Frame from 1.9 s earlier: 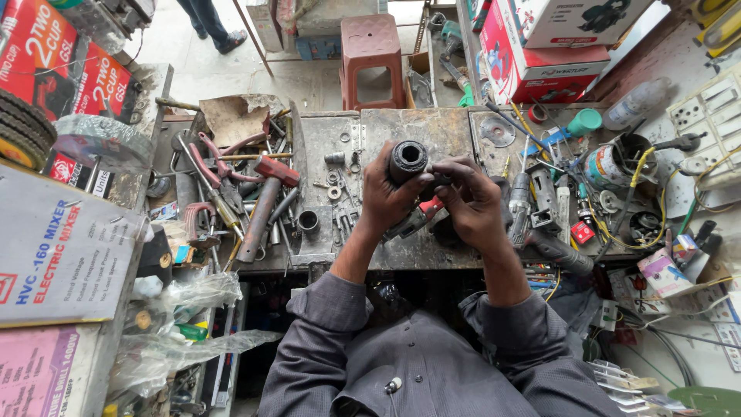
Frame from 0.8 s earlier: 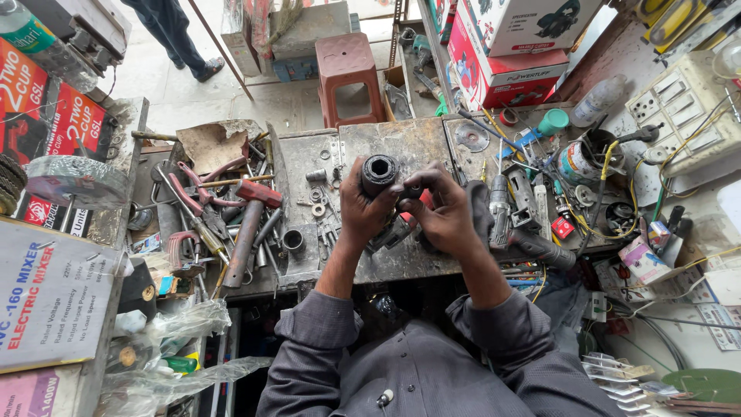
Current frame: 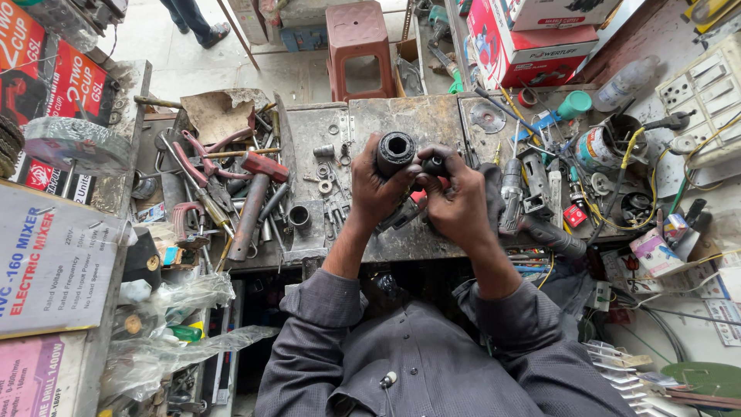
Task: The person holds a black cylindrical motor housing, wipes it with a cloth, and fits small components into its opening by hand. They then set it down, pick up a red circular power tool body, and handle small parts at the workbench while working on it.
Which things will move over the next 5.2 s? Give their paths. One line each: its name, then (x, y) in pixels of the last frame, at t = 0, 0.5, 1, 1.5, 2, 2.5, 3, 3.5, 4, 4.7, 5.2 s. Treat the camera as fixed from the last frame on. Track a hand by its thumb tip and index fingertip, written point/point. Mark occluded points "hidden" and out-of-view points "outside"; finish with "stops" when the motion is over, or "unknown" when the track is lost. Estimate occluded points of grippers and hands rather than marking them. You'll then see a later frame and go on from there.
red and yellow hammer drill with black cylindrical nose: (395, 160) (395, 159) (393, 155) (399, 163) (396, 158) (394, 158) (400, 164) (402, 164) (394, 153) (481, 188) (496, 186)
black-handled screwdriver: (432, 167) (426, 178) (428, 165) hidden hidden hidden hidden hidden (482, 183) (540, 154) (516, 151)
left hand: (417, 166)/(400, 149) (421, 167)/(403, 148) (417, 162)/(399, 146) (423, 173)/(405, 151) (420, 169)/(402, 148) (421, 162)/(398, 145) (426, 170)/(403, 152) (429, 173)/(407, 151) (419, 143)/(392, 144) (522, 199)/(464, 133) (530, 219)/(493, 119)
right hand: (419, 175)/(423, 155) (431, 181)/(424, 155) (415, 176)/(426, 154) (429, 162)/(432, 168) (451, 139)/(439, 174) (442, 137)/(424, 167) (447, 141)/(433, 168) (449, 134)/(436, 169) (552, 139)/(518, 166) (603, 107)/(555, 150) (579, 134)/(535, 128)

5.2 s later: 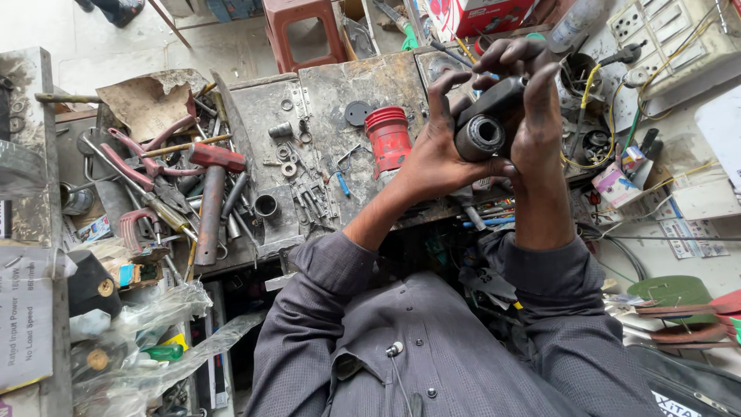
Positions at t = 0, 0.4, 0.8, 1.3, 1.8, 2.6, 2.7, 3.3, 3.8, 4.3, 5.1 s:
red and yellow hammer drill with black cylindrical nose: (472, 141) (455, 161) (422, 175) (424, 173) (448, 162) (436, 168) (434, 168) (420, 176) (420, 173) (440, 170) (417, 175)
black-handled screwdriver: (492, 100) (428, 111) (385, 110) (394, 126) (427, 127) (423, 134) (422, 135) (419, 140) (434, 125) (430, 126) (423, 127)
left hand: (511, 170)/(461, 69) (449, 160)/(420, 83) (404, 123)/(393, 93) (396, 125)/(411, 122) (428, 126)/(434, 121) (430, 104)/(435, 128) (428, 93)/(431, 122) (429, 126)/(407, 143) (432, 83)/(435, 129) (447, 101)/(446, 112) (426, 100)/(429, 108)
right hand: (558, 72)/(508, 72) (472, 118)/(490, 69) (457, 125)/(467, 103) (475, 120)/(483, 101) (472, 125)/(485, 104) (460, 129)/(474, 110) (460, 132)/(476, 107) (454, 136)/(471, 111) (455, 138)/(467, 117) (457, 137)/(467, 121) (449, 136)/(470, 105)

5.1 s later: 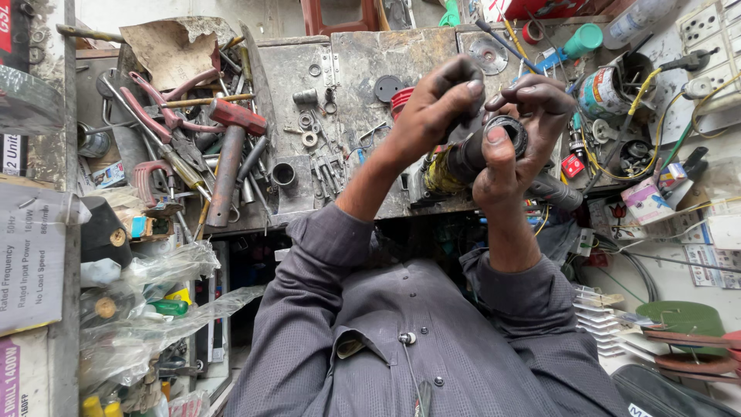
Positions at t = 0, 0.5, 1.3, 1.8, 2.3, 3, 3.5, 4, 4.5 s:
red and yellow hammer drill with black cylindrical nose: (452, 166) (436, 169) (474, 152) (434, 162) (419, 173) (466, 164) (498, 162) (526, 185) (486, 175)
black-handled screwdriver: (465, 114) (459, 129) (466, 110) hidden hidden (422, 92) (398, 178) (413, 195) (383, 172)
left hand: (474, 85)/(476, 93) (472, 87)/(449, 132) (491, 92)/(483, 106) (484, 86)/(484, 102) (480, 88)/(493, 112) (456, 94)/(439, 93) (454, 206)/(448, 145) (459, 214)/(470, 178) (420, 188)/(439, 176)
right hand: (495, 128)/(524, 96) (498, 131)/(523, 100) (510, 130)/(528, 103) (511, 130)/(531, 102) (505, 132)/(522, 104) (520, 120)/(537, 101) (632, 116)/(650, 118) (634, 188)/(630, 189) (569, 231)/(564, 225)

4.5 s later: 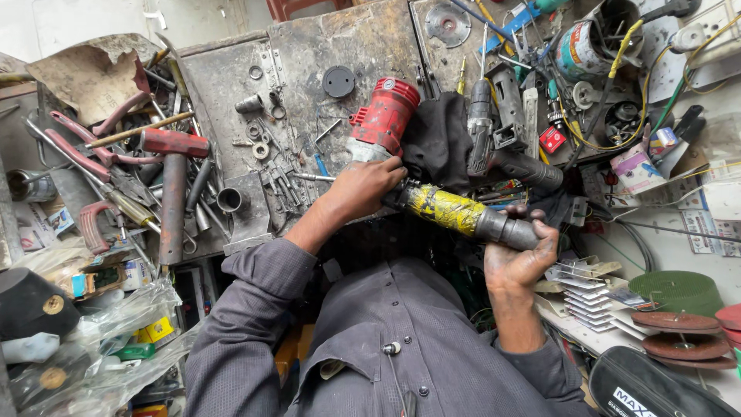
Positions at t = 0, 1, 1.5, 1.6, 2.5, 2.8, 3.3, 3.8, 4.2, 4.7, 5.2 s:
red and yellow hammer drill with black cylindrical nose: (419, 198) (383, 198) (357, 198) stops
black-handled screwdriver: (338, 178) (324, 186) (321, 172) (321, 169) (315, 140) stops
dark grey rag: (440, 141) (440, 141) (440, 141) (440, 141) (415, 198) (380, 210) (423, 223) (379, 180) (394, 200) (425, 219) (399, 191)
left hand: (379, 190)/(397, 176) (368, 195)/(382, 166) (305, 111)/(284, 102) (302, 115)/(282, 102) (425, 173)/(427, 163) (396, 151)/(411, 163) (443, 203)/(425, 160) (373, 149)/(395, 150) (422, 187)/(413, 163) (436, 204)/(421, 195) (394, 162)/(382, 153)
right hand: (539, 225)/(535, 218) (463, 226)/(433, 232) (460, 206)/(474, 192) (435, 183)/(452, 158) (452, 205)/(432, 169) (454, 234)/(399, 185) (474, 202)/(438, 166) (411, 259)/(392, 197) (429, 214)/(405, 176) (446, 198)/(428, 193) (489, 218)/(448, 208)

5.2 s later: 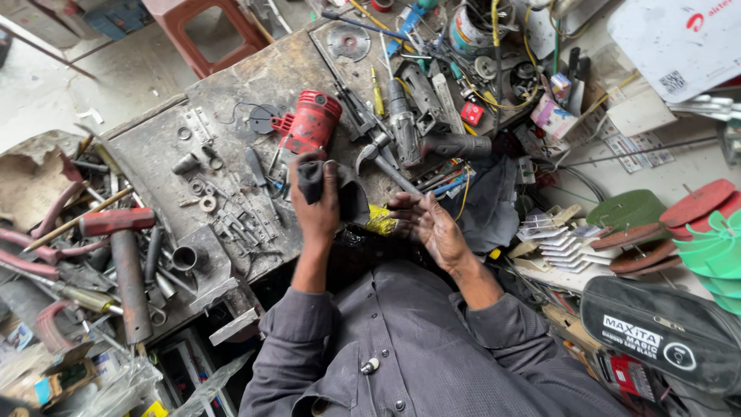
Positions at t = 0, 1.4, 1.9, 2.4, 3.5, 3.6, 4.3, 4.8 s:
dark grey rag: (333, 188) (332, 156) (332, 153) (336, 153) (339, 154) (337, 154) (265, 172) (291, 192)
pale blue-white cloth: hidden (504, 232) (440, 277) (412, 382) (449, 291) (436, 261) (511, 216) (459, 224)
left hand: (329, 167)/(317, 162) (335, 169)/(322, 132) (335, 174)/(322, 133) (336, 170)/(322, 131) (336, 173)/(323, 133) (336, 172)/(322, 131) (271, 163)/(257, 157) (298, 181)/(285, 170)
right hand: (433, 190)/(397, 195) (543, 218)/(538, 212) (504, 308)/(487, 290) outside/(434, 388) (474, 319)/(464, 274) (470, 282)/(473, 235) (556, 198)/(561, 190) (512, 171)/(514, 172)

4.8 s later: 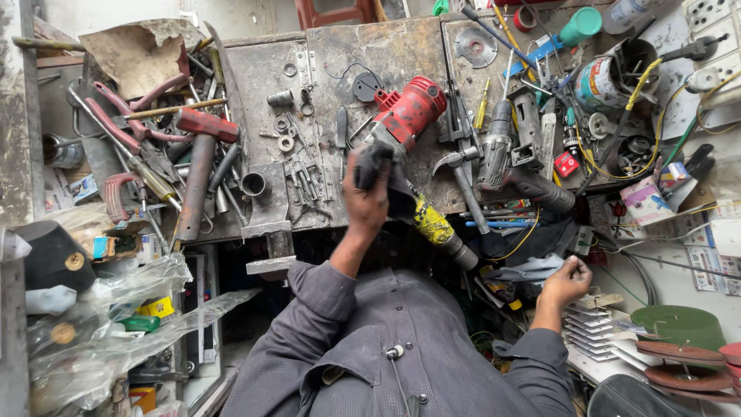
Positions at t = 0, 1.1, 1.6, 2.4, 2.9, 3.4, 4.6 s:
dark grey rag: (376, 169) (427, 209) (404, 186) (346, 188) (347, 186) (325, 190) hidden
pale blue-white cloth: (530, 271) (417, 333) stops
left hand: (387, 163)/(379, 146) (436, 194)/(448, 211) (403, 187)/(413, 175) (357, 197)/(328, 173) (361, 196)/(341, 187) (377, 228)/(360, 196) (418, 137)/(415, 102)
right hand: (585, 239)/(587, 241) (436, 208)/(450, 182) (402, 233)/(409, 197) (345, 125)/(346, 122) (343, 128)/(345, 125) (346, 125)/(353, 108) (425, 206)/(427, 198)

